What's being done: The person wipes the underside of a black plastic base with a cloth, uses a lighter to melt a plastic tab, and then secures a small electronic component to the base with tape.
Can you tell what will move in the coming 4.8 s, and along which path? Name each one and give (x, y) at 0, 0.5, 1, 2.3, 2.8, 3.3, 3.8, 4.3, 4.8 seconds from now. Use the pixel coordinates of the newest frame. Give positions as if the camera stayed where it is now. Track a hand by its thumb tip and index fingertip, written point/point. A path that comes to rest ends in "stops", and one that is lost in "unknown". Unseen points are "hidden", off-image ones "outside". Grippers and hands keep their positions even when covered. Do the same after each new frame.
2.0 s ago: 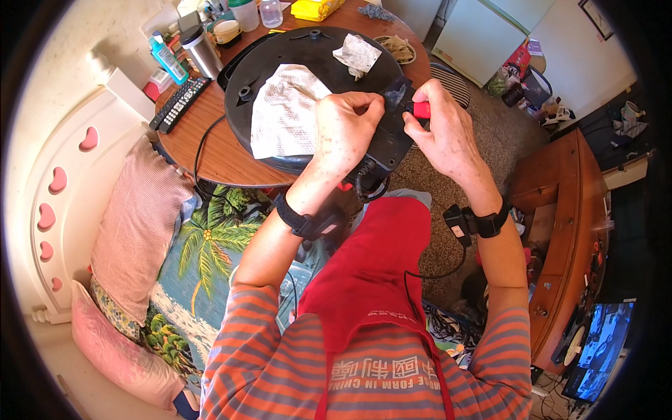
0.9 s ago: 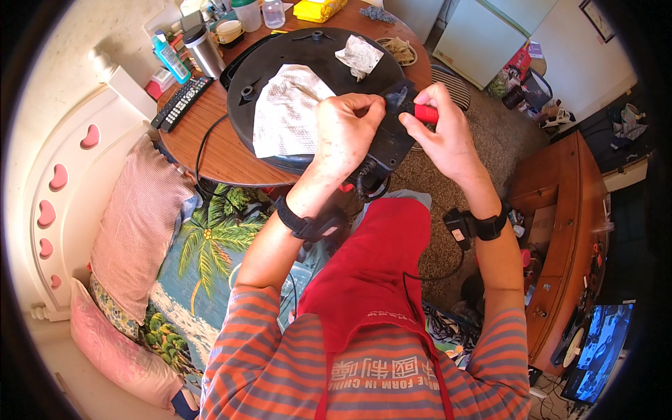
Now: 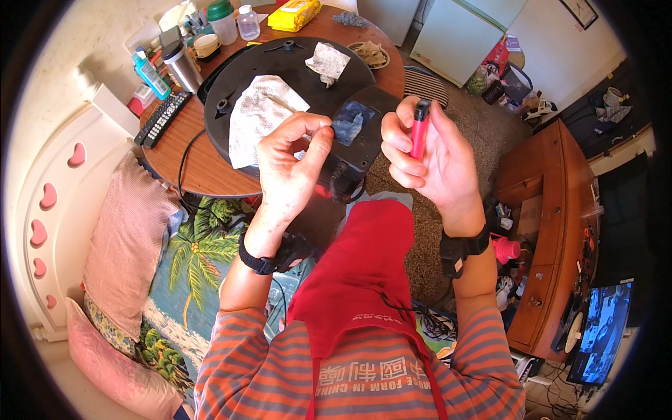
red lighter: (419, 130) (405, 137) (401, 141) (409, 122) (409, 116) (400, 135) (402, 144) (426, 140) (312, 147)
small black printed label: (350, 122) (343, 119) (345, 118) (355, 121) (361, 122) stops
left hand: (328, 130)/(331, 127) (321, 129)/(325, 124) (325, 128)/(329, 124) (332, 128)/(338, 128) (323, 135)/(325, 120) (333, 156)/(335, 135) (357, 174)/(359, 135) (349, 171)/(351, 141) (336, 233)/(326, 207)
right hand: (437, 97)/(414, 122) (425, 119)/(388, 115) (409, 144)/(395, 122) (398, 124)/(388, 118) (394, 114)/(400, 106) (384, 137)/(381, 126) (389, 141)/(382, 125) (399, 134)/(391, 127) (340, 225)/(313, 178)

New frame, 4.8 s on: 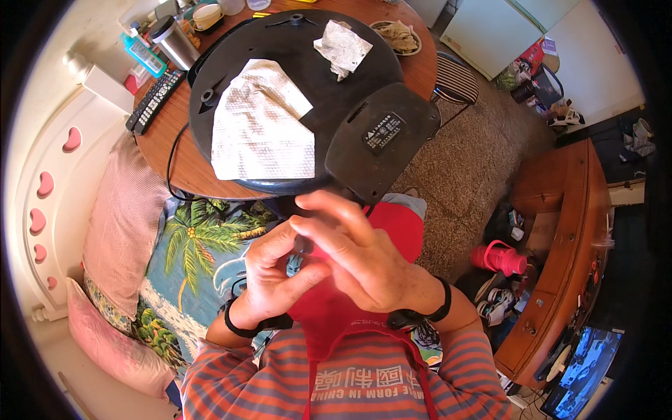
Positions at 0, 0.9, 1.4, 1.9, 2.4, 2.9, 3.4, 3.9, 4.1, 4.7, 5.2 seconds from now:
red lighter: (316, 147) (174, 156) (181, 138) stops
small crumpled wipe: (342, 48) (342, 48) (342, 48) (342, 48) (342, 48) (342, 48) (342, 48) (342, 48) (342, 48) (333, 47) (358, 155)
left hand: (331, 266)/(322, 235) (169, 153)/(169, 150) (179, 127)/(175, 121) (151, 177)/(162, 192) (409, 248)/(417, 235) (474, 266)/(481, 249) (421, 268)/(424, 255) (303, 218)/(308, 207) (268, 198)/(273, 182) (341, 215)/(326, 171) (383, 196)/(324, 127)
right hand: (335, 258)/(305, 212) (384, 266)/(369, 254) (399, 251)/(388, 237) (448, 211)/(434, 223) (479, 239)/(468, 238) (462, 246)/(474, 218) (477, 256)/(471, 252) (459, 192)/(458, 177) (439, 122)/(436, 97) (335, 52)/(333, 44) (382, 160)/(368, 143)

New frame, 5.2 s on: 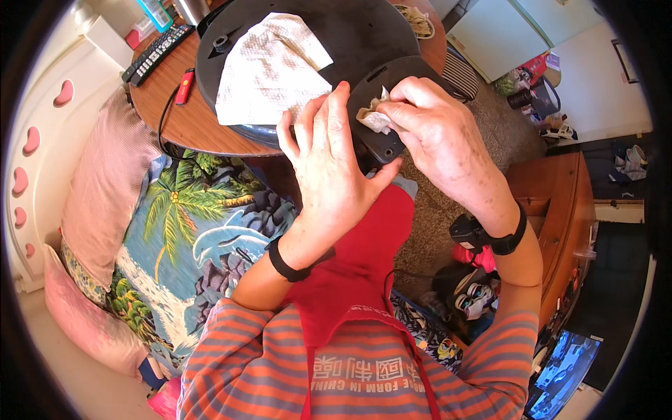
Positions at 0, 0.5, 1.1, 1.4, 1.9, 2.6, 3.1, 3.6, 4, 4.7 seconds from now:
small crumpled wipe: (376, 114) (419, 145) (390, 132) (395, 137) (372, 116) (362, 119) (358, 115) (375, 143) (453, 100) (394, 139)
left hand: (389, 165)/(345, 83) (382, 158)/(338, 80) (383, 159)/(338, 81) (385, 156)/(338, 79) (390, 158)/(335, 78) (386, 160)/(338, 81) (385, 161)/(332, 76) (385, 161)/(334, 80) (381, 166)/(321, 77) (370, 164)/(320, 88)
right hand: (397, 125)/(384, 106) (429, 155)/(423, 142) (401, 138)/(407, 133) (409, 143)/(416, 139) (386, 122)/(396, 119) (387, 116)/(393, 118) (383, 118)/(386, 118) (390, 144)/(391, 140) (448, 103)/(442, 88) (403, 142)/(404, 134)

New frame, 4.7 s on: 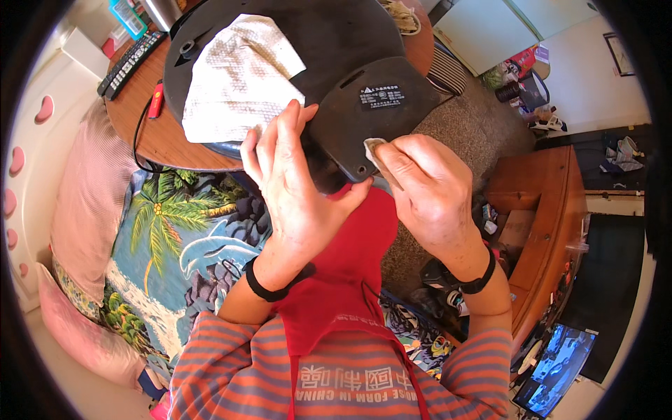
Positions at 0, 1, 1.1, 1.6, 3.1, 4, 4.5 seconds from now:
small crumpled wipe: (376, 151) (389, 119) (369, 134) (396, 120) (372, 81) (349, 94) (364, 86)
left hand: (352, 174)/(292, 98) (350, 170)/(298, 98) (350, 170)/(298, 98) (350, 173)/(297, 99) (350, 178)/(291, 102) (359, 178)/(305, 103) (355, 180)/(303, 105)
right hand: (386, 153)/(387, 144) (395, 136)/(396, 133) (379, 150)/(379, 145) (389, 137)/(385, 133) (372, 82)/(368, 85) (360, 92)/(357, 82) (363, 91)/(359, 91)

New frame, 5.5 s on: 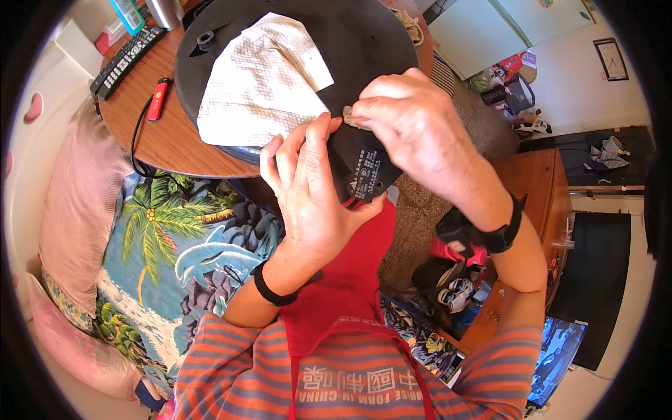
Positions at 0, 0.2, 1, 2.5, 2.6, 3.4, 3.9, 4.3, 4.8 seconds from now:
small crumpled wipe: (354, 117) (397, 92) (359, 106) (419, 118) (405, 85) (396, 92) (409, 96) (410, 97) (430, 133)
left hand: (366, 189)/(326, 112) (370, 189)/(332, 112) (367, 188)/(328, 113) (351, 193)/(318, 123) (352, 191)/(320, 119) stops
right hand: (368, 122)/(357, 125) (412, 87)/(404, 88) (391, 95)/(383, 94) (430, 122)/(427, 126) (412, 87)/(410, 90) (401, 87)/(400, 87) (406, 86)/(403, 88) (413, 85)/(412, 86) (429, 121)/(429, 119)

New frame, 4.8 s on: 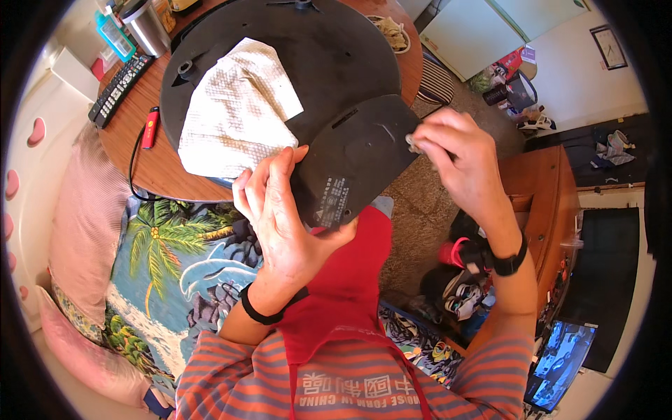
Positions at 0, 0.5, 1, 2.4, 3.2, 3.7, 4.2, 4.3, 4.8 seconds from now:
small crumpled wipe: (415, 143) (415, 122) (398, 90) (395, 123) (466, 159) (416, 129) (376, 174) (391, 159) (430, 151)
left hand: (340, 205)/(289, 143) (338, 208)/(290, 143) (335, 206)/(286, 141) (336, 203)/(291, 138) (333, 202)/(287, 137) (333, 203)/(284, 137) (336, 199)/(291, 136) (335, 200)/(290, 134) (342, 230)/(303, 171)
right hand: (413, 131)/(413, 129) (424, 120)/(422, 119) (400, 85)/(397, 83) (408, 130)/(406, 133) (459, 158)/(455, 153) (420, 129)/(419, 126) (397, 160)/(395, 153) (388, 165)/(387, 162) (430, 135)/(427, 126)

